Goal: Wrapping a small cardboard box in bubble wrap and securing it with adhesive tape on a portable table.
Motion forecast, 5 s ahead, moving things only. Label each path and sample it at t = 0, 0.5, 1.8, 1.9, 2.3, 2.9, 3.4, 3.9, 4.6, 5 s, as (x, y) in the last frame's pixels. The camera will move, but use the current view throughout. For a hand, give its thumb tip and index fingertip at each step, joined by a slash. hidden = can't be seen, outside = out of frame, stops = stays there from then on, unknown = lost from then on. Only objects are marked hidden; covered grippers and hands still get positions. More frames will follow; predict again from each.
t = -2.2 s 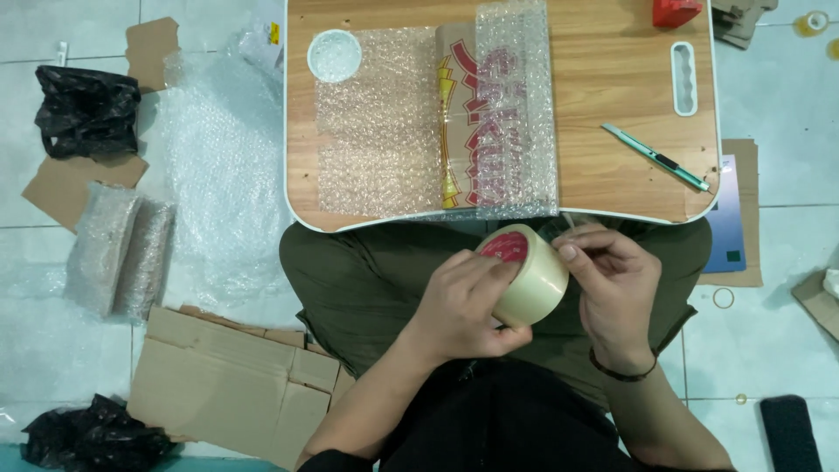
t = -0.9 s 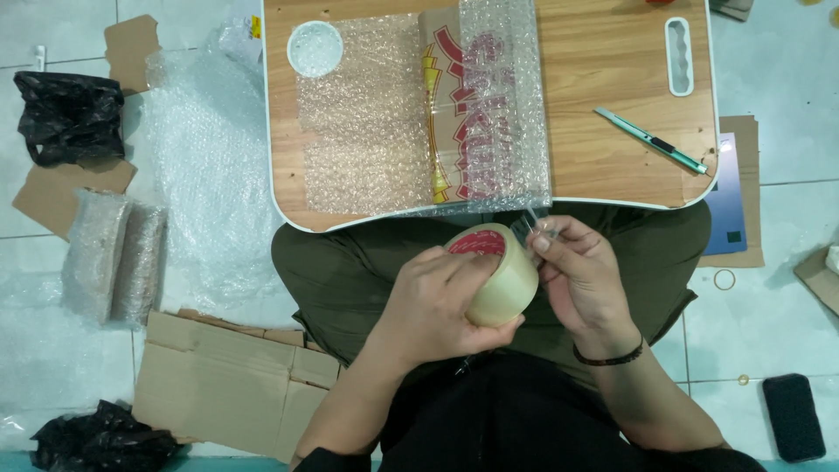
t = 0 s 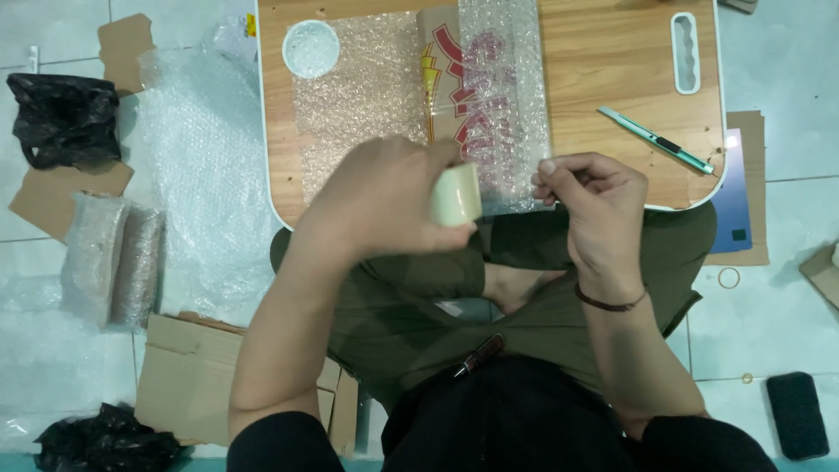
roll of clear packing tape: (443, 195) (425, 166) (426, 170) (426, 171) (429, 171) (427, 172) (429, 175) (441, 175) hidden hidden
left hand: (466, 230)/(447, 174) (433, 199)/(429, 136) (447, 195)/(436, 142) (447, 194)/(436, 142) (449, 193)/(436, 142) (445, 192)/(429, 142) (443, 193)/(425, 145) (439, 189)/(424, 151) (444, 186)/(426, 157) (437, 178)/(428, 151)
right hand: (542, 162)/(548, 165) (532, 147)/(541, 145) (524, 153)/(533, 147) (524, 157)/(531, 151) (518, 152)/(563, 130) (530, 144)/(543, 112) (515, 139)/(515, 107) (469, 171)/(473, 119) (456, 183)/(449, 128) (454, 180)/(444, 131)

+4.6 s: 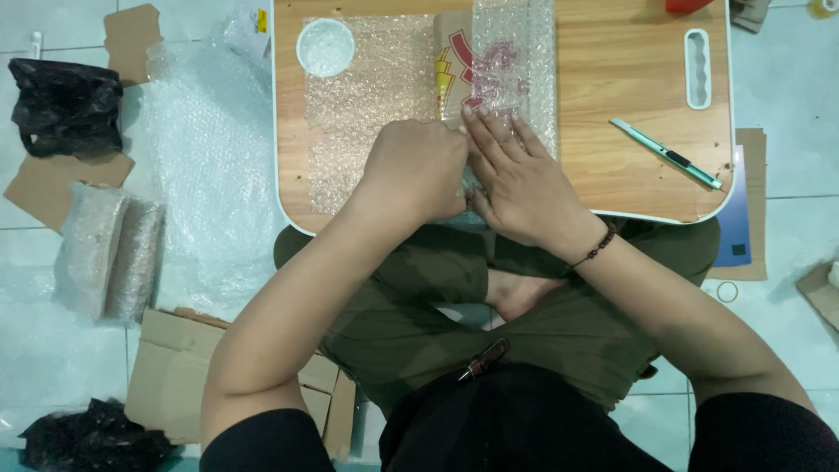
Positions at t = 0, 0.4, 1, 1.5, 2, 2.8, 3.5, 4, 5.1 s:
green utility knife: (667, 153) (667, 153) (667, 153) (667, 153) (667, 153) (664, 158) (497, 245) (492, 217) (488, 219)
left hand: (455, 189)/(437, 160) (448, 181)/(440, 153) (423, 174)/(425, 159) (434, 170)/(421, 156) (443, 160)/(434, 146) (440, 195)/(423, 147) (493, 285)/(511, 262) (386, 195)/(412, 140) (371, 192)/(404, 140)
right hand: (467, 187)/(462, 132) (466, 184)/(457, 134) (467, 184)/(457, 133) (466, 174)/(458, 130) (458, 166)/(457, 115) (671, 173)/(671, 160) (498, 263)/(491, 246) (499, 233)/(486, 189) (486, 224)/(461, 189)

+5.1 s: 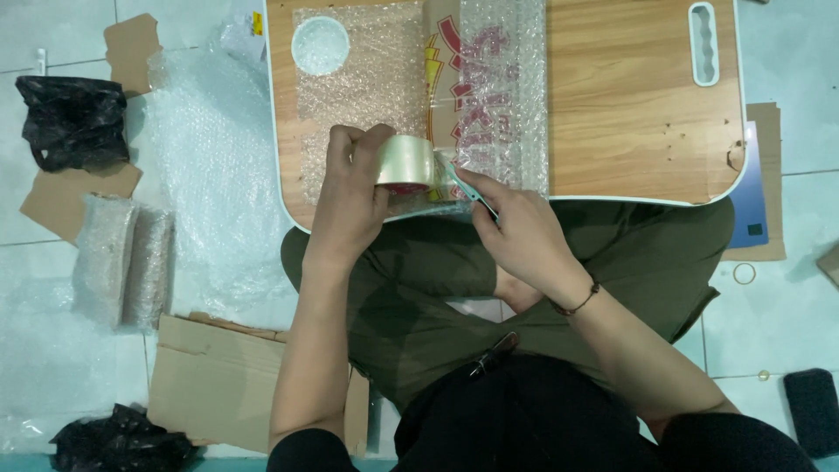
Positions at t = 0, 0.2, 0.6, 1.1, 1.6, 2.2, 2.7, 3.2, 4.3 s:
roll of clear packing tape: (402, 164) (403, 163) (403, 158) (393, 149) (388, 147) (344, 156) (429, 207) (553, 244) (635, 169)
green utility knife: (481, 202) (479, 196) (482, 198) (479, 202) (503, 122) (452, 89) (549, 145) (638, 198) (724, 128)
small cardboard box with red lettering: (485, 100) (485, 100) (485, 100) (485, 100) (485, 100) (470, 89) stops
bubble wrap sheet folded over box: (422, 104) (422, 104) (422, 104) (422, 104) (422, 104) (408, 98) stops
left hand: (365, 182)/(394, 127) (366, 181)/(394, 127) (369, 181)/(395, 124) (355, 171)/(379, 109) (352, 163)/(375, 108) (317, 191)/(313, 128) (388, 205)/(387, 175) (553, 293)/(545, 247) (616, 221)/(611, 182)
right hand: (481, 208)/(455, 174) (480, 205)/(453, 171) (481, 203)/(454, 174) (483, 213)/(452, 184) (511, 151)/(499, 105) (459, 120)/(446, 84) (540, 182)/(521, 167) (603, 229)/(597, 221) (691, 150)/(688, 147)

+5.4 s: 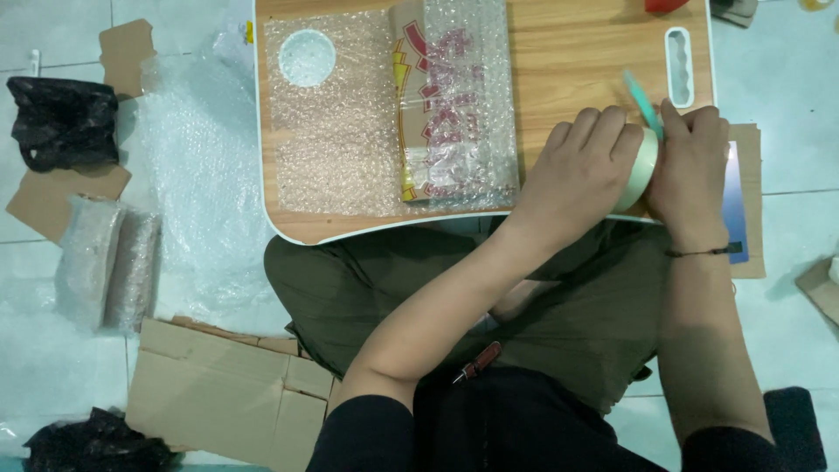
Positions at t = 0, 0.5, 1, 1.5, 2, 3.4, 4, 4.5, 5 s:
roll of clear packing tape: (631, 169) (616, 179) (613, 177) (611, 187) (597, 180) (520, 144) (585, 148) (598, 141) (593, 142)
small cardboard box with red lettering: (454, 102) (454, 102) (454, 102) (454, 102) (454, 102) (453, 98) (462, 102) (483, 94) (482, 85)
bubble wrap sheet folded over box: (392, 113) (392, 113) (392, 113) (392, 113) (392, 113) (390, 111) (399, 113) (419, 102) (417, 98)
left hand: (624, 154)/(625, 134) (610, 161)/(609, 142) (613, 161)/(613, 138) (602, 144)/(603, 124) (561, 171)/(554, 127) (439, 197)/(407, 151) (438, 196)/(416, 147) (449, 192)/(428, 145) (276, 169)/(243, 155)
right hand: (661, 130)/(665, 105) (591, 213)/(662, 131) (590, 208)/(665, 138) (594, 212)/(656, 145) (577, 210)/(602, 129) (561, 141)/(524, 82) (630, 135)/(599, 88) (655, 133)/(613, 83) (650, 125)/(609, 82)

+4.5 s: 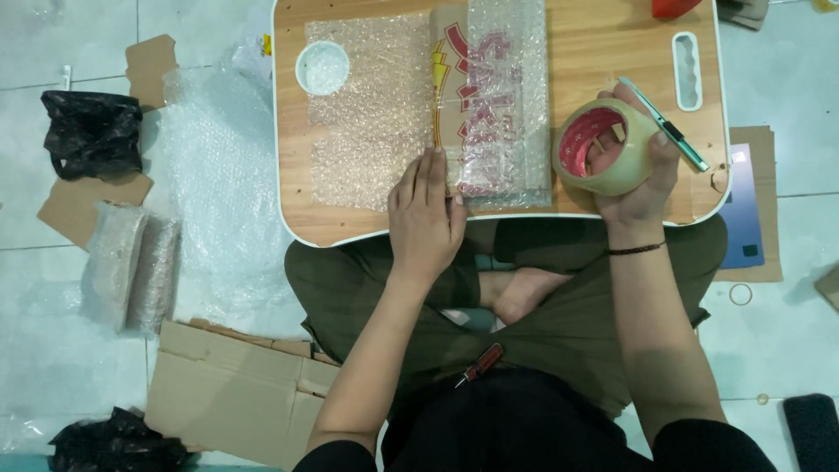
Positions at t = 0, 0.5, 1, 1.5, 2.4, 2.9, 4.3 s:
roll of clear packing tape: (606, 147) (601, 148) (600, 149) (602, 148) (602, 193) (511, 204) (467, 82)
left hand: (459, 197)/(438, 151) (292, 175)/(261, 161) (281, 180)/(276, 166) (273, 180)/(243, 166) (541, 264)/(501, 162) (503, 249)/(510, 184) (455, 125)/(481, 35)
right hand: (662, 139)/(621, 91) (658, 131)/(617, 89) (658, 132)/(617, 90) (657, 133)/(618, 87) (635, 223)/(651, 129) (564, 184)/(595, 125) (519, 75)/(508, 78)

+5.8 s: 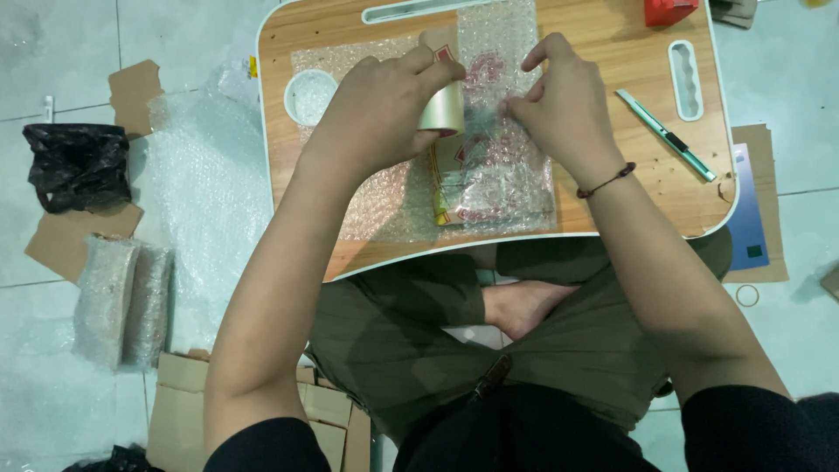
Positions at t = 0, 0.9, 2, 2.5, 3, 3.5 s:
left hand: (425, 128)/(453, 69) (426, 129)/(450, 70) (413, 128)/(435, 59) (432, 126)/(450, 57) (427, 123)/(436, 62) (423, 118)/(430, 76)
right hand: (512, 107)/(528, 68) (512, 119)/(512, 91) (461, 161)/(477, 95) (456, 163)/(473, 100) (454, 166)/(470, 98) (452, 167)/(464, 103)

